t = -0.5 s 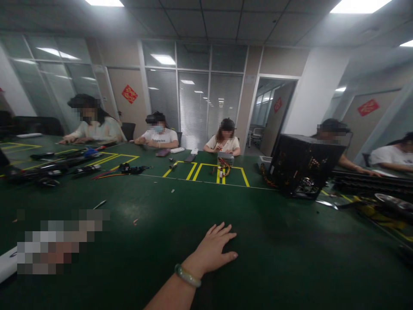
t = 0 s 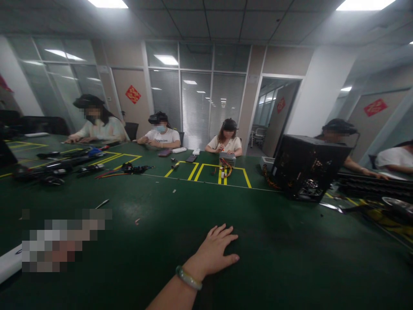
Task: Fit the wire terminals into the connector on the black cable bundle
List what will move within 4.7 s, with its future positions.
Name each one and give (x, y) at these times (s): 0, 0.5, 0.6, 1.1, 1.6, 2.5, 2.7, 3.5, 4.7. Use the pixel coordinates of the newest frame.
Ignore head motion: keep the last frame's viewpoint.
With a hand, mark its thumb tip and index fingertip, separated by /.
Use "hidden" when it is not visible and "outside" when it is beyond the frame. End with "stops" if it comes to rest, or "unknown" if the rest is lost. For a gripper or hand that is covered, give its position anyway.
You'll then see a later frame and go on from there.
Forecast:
black cable bundle with connector: hidden (355, 272) (321, 265) (202, 238) (203, 239) (204, 246) (204, 248) (208, 236) (209, 239)
left hand: (239, 261)/(240, 236) (238, 255)/(238, 232) (236, 245)/(236, 225) (224, 230)/(231, 224) (220, 224)/(226, 220) (225, 253)/(230, 246) (224, 255)/(228, 247) (230, 247)/(231, 241) (234, 249)/(233, 246)

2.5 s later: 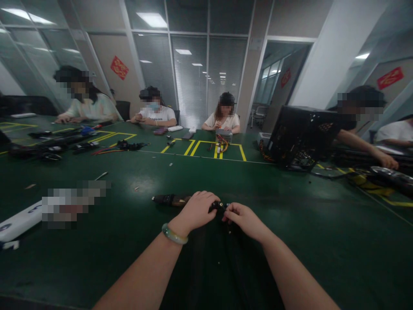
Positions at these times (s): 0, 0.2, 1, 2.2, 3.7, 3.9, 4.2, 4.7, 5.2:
left hand: (216, 209)/(221, 203) (216, 210)/(219, 204) (221, 204)/(222, 200) (224, 206)/(224, 204) stops

